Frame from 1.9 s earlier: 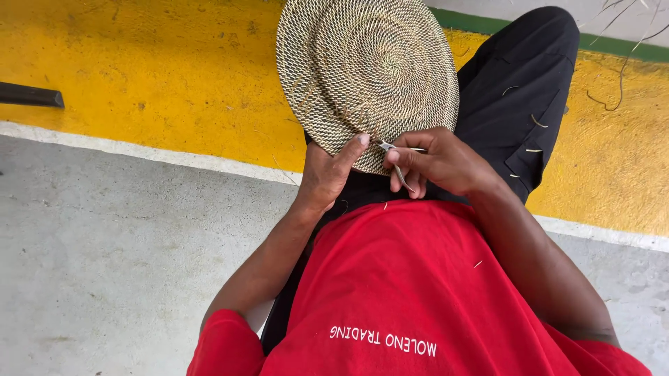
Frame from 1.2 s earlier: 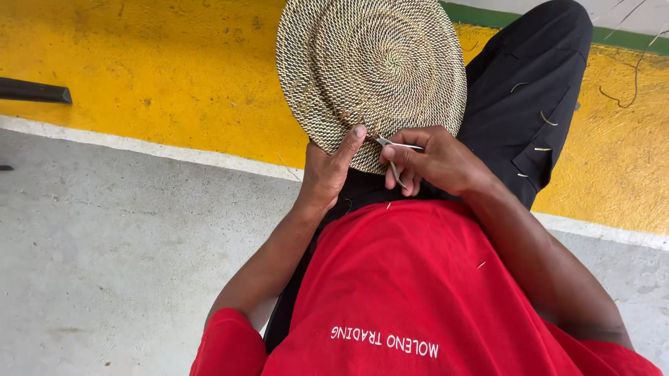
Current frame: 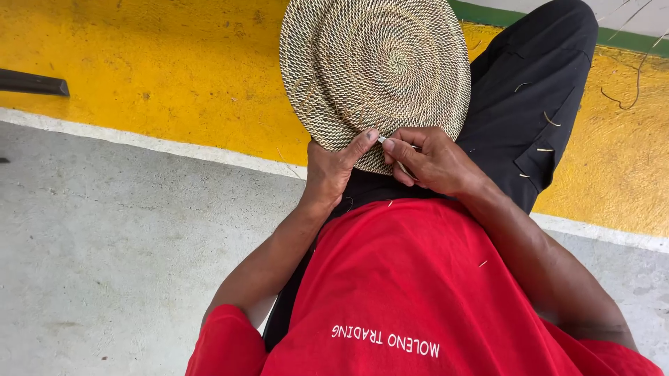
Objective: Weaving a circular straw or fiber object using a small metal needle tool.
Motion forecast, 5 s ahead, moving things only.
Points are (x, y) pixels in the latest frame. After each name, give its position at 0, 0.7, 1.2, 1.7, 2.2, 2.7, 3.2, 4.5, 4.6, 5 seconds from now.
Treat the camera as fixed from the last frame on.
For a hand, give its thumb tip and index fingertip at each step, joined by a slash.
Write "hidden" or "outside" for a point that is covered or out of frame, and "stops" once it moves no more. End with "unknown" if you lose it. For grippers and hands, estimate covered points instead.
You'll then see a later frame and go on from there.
small metal nippers: (385, 142) (389, 141) (384, 141) (382, 141) (383, 137) (376, 132) (371, 133) (373, 132) (376, 131) (370, 133)
left hand: (373, 137)/(366, 124) (361, 128)/(360, 125) (366, 132)/(358, 117) (367, 134)/(358, 118) (351, 130)/(354, 125) (357, 132)/(360, 134) (358, 127)/(357, 120) (350, 126)/(355, 125) (349, 126)/(356, 129) (355, 127)/(356, 123)
right hand: (389, 141)/(390, 166) (387, 142)/(387, 162) (387, 138)/(388, 162) (386, 136)/(387, 163) (382, 140)/(379, 157) (379, 128)/(383, 155) (373, 128)/(379, 157) (376, 127)/(378, 154) (379, 125)/(382, 153) (373, 130)/(378, 159)

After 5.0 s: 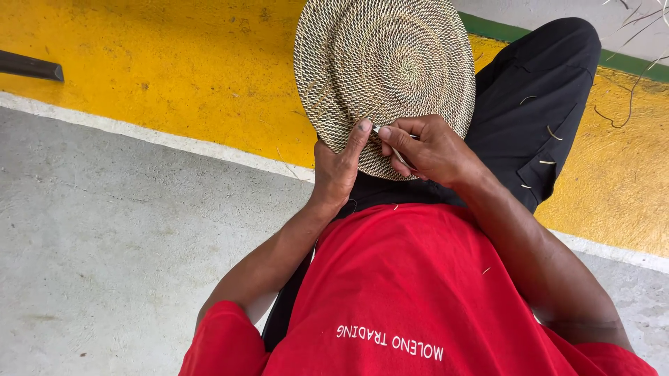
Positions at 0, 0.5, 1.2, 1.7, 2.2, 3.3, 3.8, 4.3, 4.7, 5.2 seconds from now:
round woven straw mat: (384, 79) (385, 75) (384, 75) (393, 76) (385, 64) (393, 66) stops
small metal nippers: (379, 132) (392, 143) (418, 120) (437, 102) (396, 148) (389, 143) (398, 157) (389, 140) (390, 142) (399, 160)
left hand: (365, 124)/(365, 121) (360, 120)/(363, 122) (355, 126)/(361, 131) (340, 103)/(347, 89) (369, 134)/(376, 141) (374, 136)/(376, 133) (380, 132)/(377, 131) (368, 124)/(365, 145) (368, 125)/(366, 145) (379, 132)/(377, 129)
right hand: (383, 128)/(386, 157) (393, 144)/(388, 161) (402, 136)/(401, 153) (442, 97)/(423, 103) (396, 149)/(392, 166) (389, 140)/(390, 163) stops

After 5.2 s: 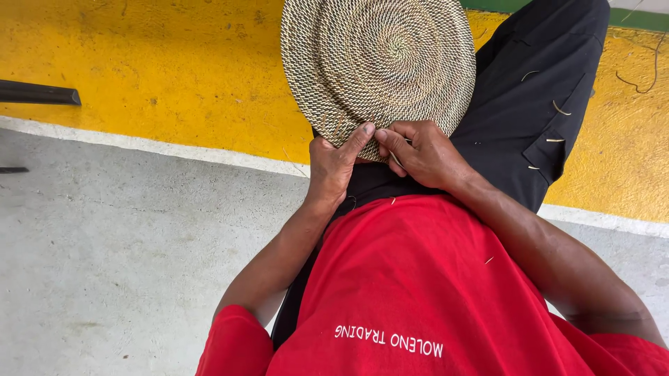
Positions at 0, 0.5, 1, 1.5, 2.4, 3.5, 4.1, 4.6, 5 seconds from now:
small metal nippers: (392, 155) (389, 137) (394, 137) (391, 136) (386, 136) (382, 136) (386, 134) (381, 132) (380, 135)
left hand: (368, 129)/(368, 126) (358, 122)/(359, 151) (359, 124)/(365, 147) (361, 127)/(360, 155) (363, 129)/(364, 149) (368, 132)/(368, 132) (359, 130)/(358, 146) (356, 131)/(358, 139) (354, 130)/(358, 136)
right hand: (380, 132)/(384, 156) (386, 145)/(387, 155) (387, 142)/(389, 149) (387, 145)/(392, 153) (383, 144)/(386, 152) (381, 140)/(389, 157) (384, 139)/(385, 153) (382, 129)/(385, 154) (381, 132)/(381, 157)

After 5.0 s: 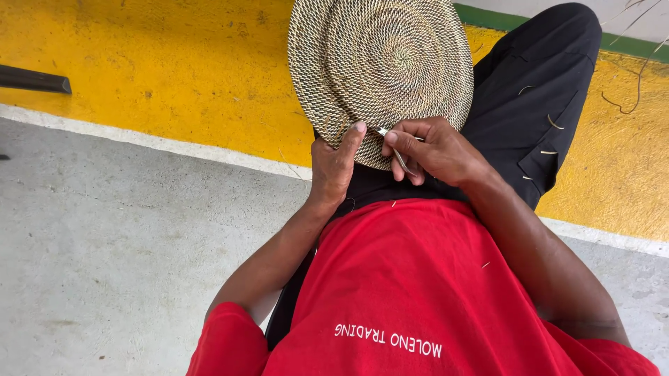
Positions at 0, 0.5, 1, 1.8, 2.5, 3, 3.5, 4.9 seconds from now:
round woven straw mat: (380, 67) (380, 67) (386, 64) (387, 60) (391, 59) stops
small metal nippers: (387, 135) (382, 136) (382, 145) (382, 146) (384, 140) (380, 136) (381, 140) (379, 147)
left hand: (361, 128)/(364, 135) (370, 123)/(364, 119) (341, 113)/(363, 133) (360, 123)/(372, 132) (362, 120)/(368, 137) (356, 118)/(373, 125) (364, 124)/(371, 131) (349, 109)/(364, 136)
right hand: (388, 132)/(386, 157) (387, 132)/(387, 159) (381, 147)/(382, 165) (379, 138)/(382, 161) (384, 143)/(382, 160) (384, 133)/(384, 158) (382, 136)/(387, 161) (381, 145)/(383, 167)

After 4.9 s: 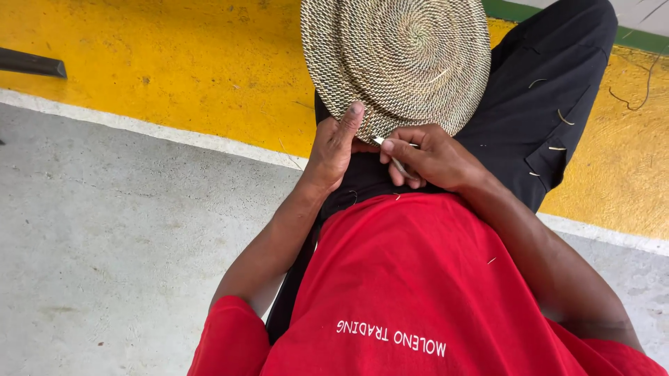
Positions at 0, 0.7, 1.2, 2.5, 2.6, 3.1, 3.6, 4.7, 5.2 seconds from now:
round woven straw mat: (395, 48) (395, 47) (396, 46) (399, 46) (400, 47) (399, 46) (406, 44) stops
left hand: (353, 104)/(368, 132) (375, 124)/(380, 133) (356, 112)/(374, 130) (352, 107)/(372, 132) (352, 109)/(369, 134) (359, 112)/(368, 133) (360, 113)/(366, 137) (360, 111)/(377, 133) (376, 117)/(384, 133)

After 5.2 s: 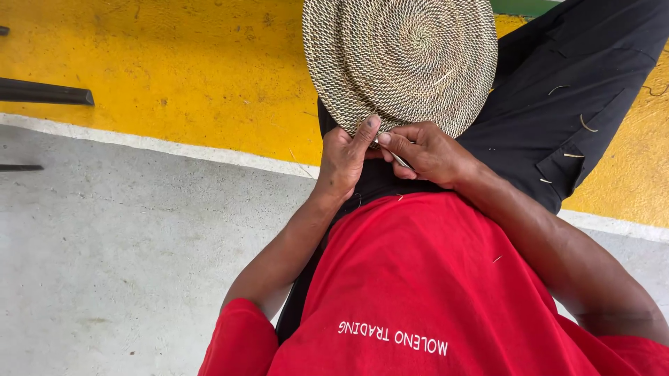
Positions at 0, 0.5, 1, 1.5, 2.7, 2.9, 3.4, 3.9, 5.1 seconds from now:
round woven straw mat: (399, 50) (402, 48) (402, 47) (402, 49) outside outside (408, 26) (405, 55) (411, 54)
small metal nippers: (382, 142) (381, 147) (381, 144) (378, 145) (594, 90) (616, 96) (481, 115) (396, 144) (392, 146)
left hand: (373, 120)/(383, 135) (346, 112)/(376, 125) (358, 115)/(381, 130) (368, 119)/(379, 131) (462, 2)/outside outside (345, 83)/(340, 56) (364, 126)/(366, 130) (380, 134)/(373, 130)
right hand: (383, 134)/(390, 163) (380, 147)/(382, 164) (385, 141)/(388, 164) (379, 142)/(385, 165) (579, 95)/(568, 87) (602, 97)/(586, 99) (485, 121)/(468, 127) (396, 151)/(396, 165) (394, 142)/(401, 165)

